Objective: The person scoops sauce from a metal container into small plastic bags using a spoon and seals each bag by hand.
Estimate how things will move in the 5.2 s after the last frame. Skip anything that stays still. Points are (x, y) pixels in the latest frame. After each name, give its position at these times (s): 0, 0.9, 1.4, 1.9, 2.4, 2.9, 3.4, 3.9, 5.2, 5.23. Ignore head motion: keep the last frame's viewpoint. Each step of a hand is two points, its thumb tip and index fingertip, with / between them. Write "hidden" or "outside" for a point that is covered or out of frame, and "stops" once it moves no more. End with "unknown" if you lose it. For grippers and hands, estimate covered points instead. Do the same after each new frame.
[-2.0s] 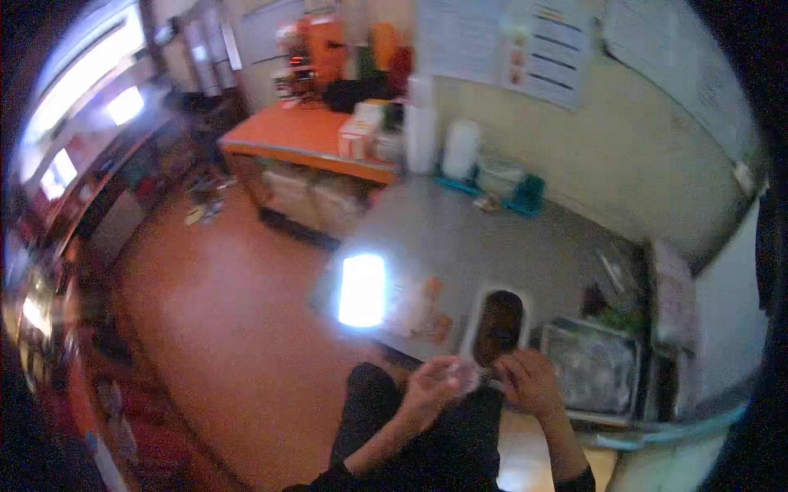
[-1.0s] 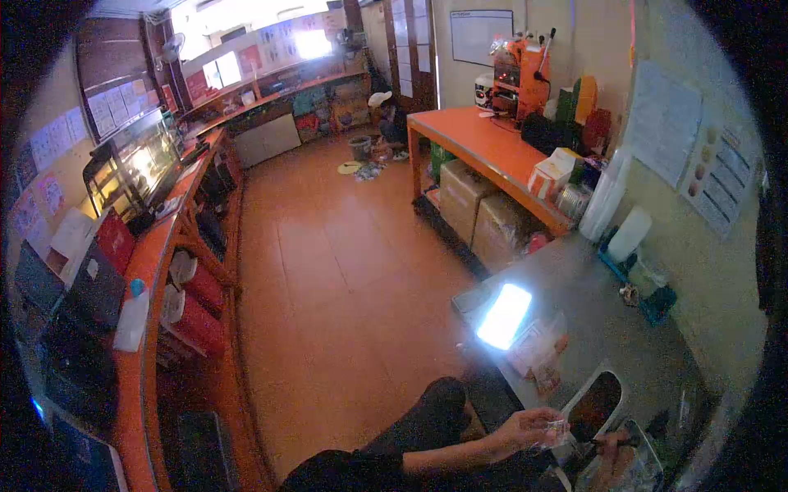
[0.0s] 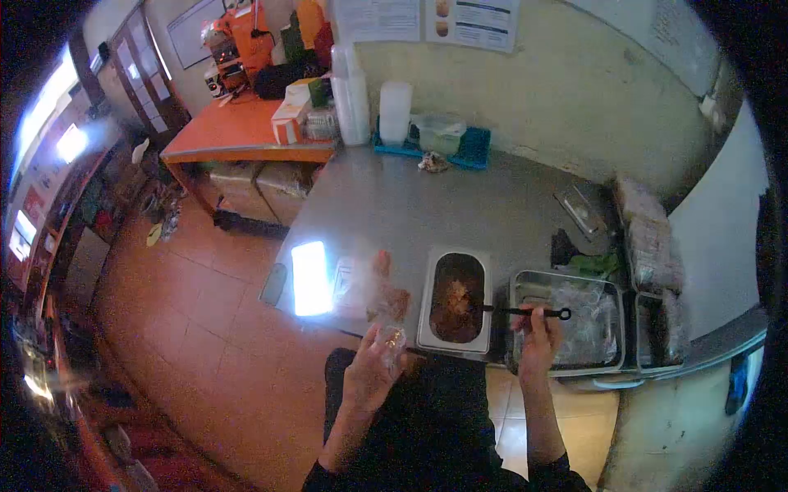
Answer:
black long-handled spoon: (507, 311) (510, 312) (510, 313) (505, 316) (506, 316) (518, 287) (515, 278) (443, 228) (529, 259) (525, 262)
small clear plastic bag: (390, 346) (379, 343) (380, 342) (384, 327) (398, 318) (406, 296) (432, 291) (454, 307) (429, 296) (430, 296)
left hand: (369, 346)/(377, 324) (368, 343)/(368, 325) (370, 340)/(369, 323) (378, 324)/(376, 307) (401, 315)/(398, 300) (413, 297)/(411, 280) (433, 290)/(440, 271) (464, 304)/(464, 287) (406, 291)/(416, 275) (406, 290)/(416, 274)
right hand: (541, 307)/(528, 309) (545, 312)/(529, 312) (548, 312)/(534, 312) (544, 312)/(532, 315) (545, 311)/(534, 314) (566, 278)/(552, 284) (565, 255)/(549, 268) (444, 228)/(465, 232) (563, 233)/(549, 244) (551, 239)/(540, 249)

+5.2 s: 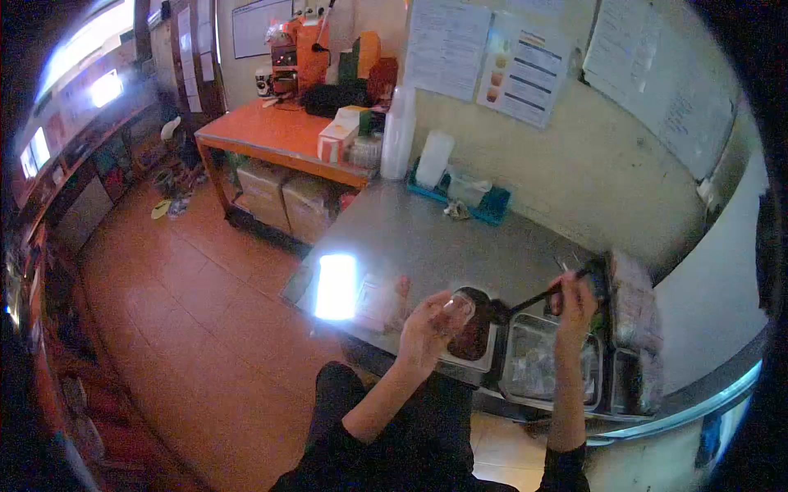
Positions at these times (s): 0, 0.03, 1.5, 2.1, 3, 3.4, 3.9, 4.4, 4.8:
black long-handled spoon: (532, 300) (528, 303) (491, 290) stops
small clear plastic bag: (454, 312) (455, 313) (466, 340) (453, 347) (435, 372) (429, 375) (422, 378) (396, 375) (387, 375)
left hand: (437, 305)/(446, 294) (437, 305)/(445, 294) (451, 326)/(449, 324) (438, 319)/(437, 318) (432, 374)/(431, 369) (433, 378)/(434, 373) (416, 368)/(415, 364) (380, 357)/(382, 359) (374, 363)/(374, 363)
right hand: (566, 276)/(553, 285) (556, 281)/(545, 289) (478, 330)/(483, 328) (468, 341)/(470, 335) (444, 353)/(449, 352) (437, 359)/(444, 361) (430, 370)/(435, 368) (414, 380)/(420, 377) (407, 379)/(413, 368)

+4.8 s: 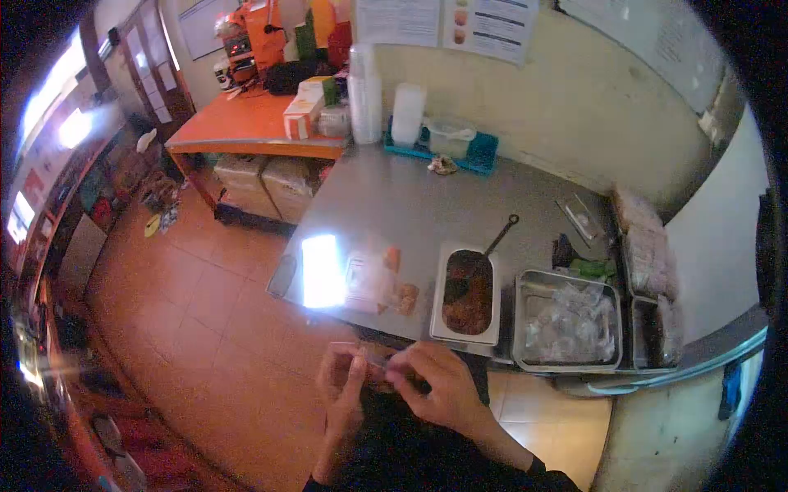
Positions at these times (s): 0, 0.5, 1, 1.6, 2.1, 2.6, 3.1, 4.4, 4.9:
black long-handled spoon: (486, 253) (486, 253) (486, 253) (486, 253) (486, 253) (493, 272) (499, 316) (497, 304) (503, 304)
small clear plastic bag: (376, 371) (395, 295) (391, 259) stops
small clear plastic bag: hidden hidden (552, 319) (490, 303) (432, 311) (392, 326) (397, 338) (396, 349) (427, 353)
left hand: (362, 357)/(362, 357) (398, 306)/(402, 299) (383, 251)/(378, 247) (482, 317)/(473, 255) (433, 320)/(418, 268) (404, 329)/(381, 294) (408, 337)/(400, 321) (402, 346)/(398, 333) (423, 354)/(425, 339)
right hand: (399, 373)/(403, 361) (485, 343)/(484, 336) (549, 323)/(562, 308) (517, 303)/(522, 284) (504, 263)/(519, 253) (493, 269)/(493, 274) (494, 321)/(488, 324) (510, 310)/(502, 310) (508, 291)/(493, 313)

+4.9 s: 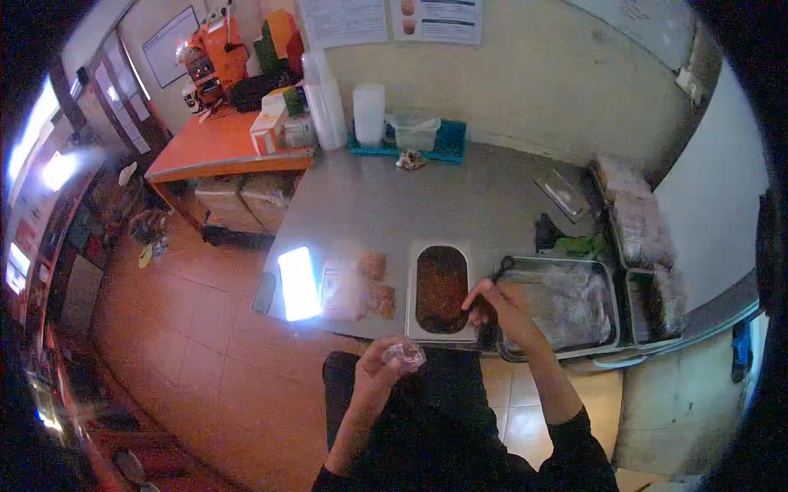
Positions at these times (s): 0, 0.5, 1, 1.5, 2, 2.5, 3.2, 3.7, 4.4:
black long-handled spoon: (478, 299) (485, 297) (489, 294) (501, 254) (457, 229) (414, 252) (471, 301) (503, 282) (471, 299)
small clear plastic bag: (404, 357) (392, 355) (367, 329) (410, 283) (440, 294) (435, 294) (431, 290) (423, 292) (402, 309)
left hand: (398, 359)/(402, 342) (386, 355)/(389, 340) (363, 328)/(363, 314) (412, 281)/(408, 263) (456, 290)/(450, 274) (451, 297)/(440, 266) (430, 294)/(424, 270) (423, 294)/(419, 272) (386, 304)/(389, 293)
right hand: (480, 286)/(467, 309) (516, 274)/(493, 291) (528, 276)/(504, 287) (548, 228)/(517, 244) (455, 235)/(470, 243) (421, 285)/(441, 262) (450, 339)/(445, 304) (527, 318)/(506, 288) (457, 307)/(465, 286)

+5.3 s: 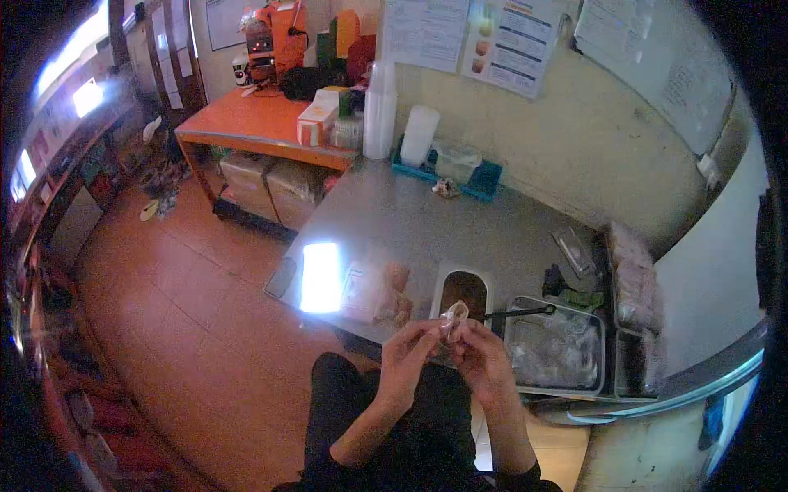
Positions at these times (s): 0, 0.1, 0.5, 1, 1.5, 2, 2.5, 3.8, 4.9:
small clear plastic bag: (452, 326) (446, 329) (445, 338) (454, 327) (436, 342) (437, 354) (444, 362) (415, 361) (393, 359)
left hand: (436, 332)/(441, 325) (435, 332)/(440, 325) (436, 327)/(436, 327) (443, 319)/(437, 319) (431, 317)/(424, 320) (431, 363)/(428, 353) (438, 378)/(440, 366) (407, 352)/(406, 346) (375, 349)/(375, 345)
right hand: (469, 330)/(462, 327) (463, 332)/(456, 327) (462, 332)/(460, 329) (474, 320)/(484, 317) (461, 336)/(462, 331) (455, 342)/(458, 340) (444, 338)/(451, 342) (422, 360)/(431, 359) (419, 365)/(430, 369)

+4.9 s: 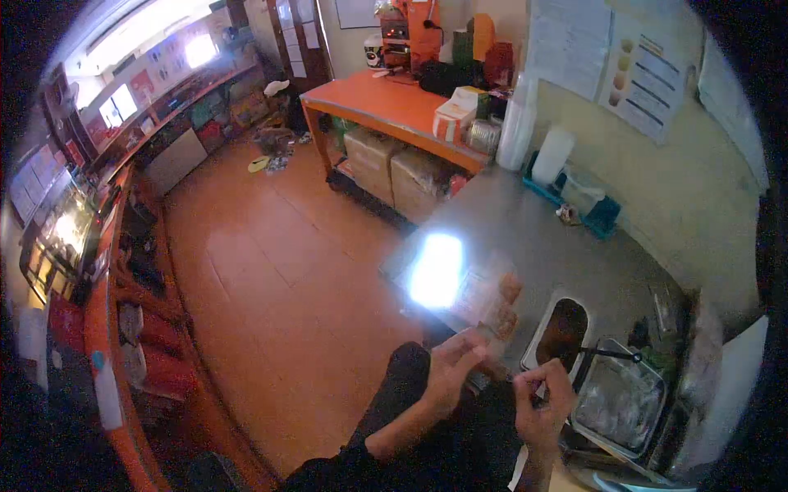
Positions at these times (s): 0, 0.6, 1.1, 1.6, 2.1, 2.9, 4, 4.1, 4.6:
black long-handled spoon: (598, 352) (598, 352) (598, 352) (598, 352) (598, 352) (569, 360) (590, 360) stops
small clear plastic bag: (495, 367) (492, 349) (525, 294) stops
small clear plastic bag: hidden hidden (611, 405) (606, 400) (532, 407) (510, 382) (493, 354) (493, 349) (518, 321)
left hand: (485, 352)/(484, 349) (497, 322)/(488, 318) (515, 276)/(512, 272) (529, 341)/(540, 312) (518, 400)/(530, 392) (500, 378)/(510, 366) (495, 357)/(493, 338) (488, 347)/(491, 331) (515, 312)/(517, 303)
right hand: (521, 378)/(529, 385) (569, 392)/(574, 399) (621, 408)/(624, 399) (604, 411)/(610, 405) (552, 418)/(561, 407) (565, 360)/(566, 346) (615, 353)/(601, 356) (619, 356)/(606, 358) (620, 360)/(608, 360)

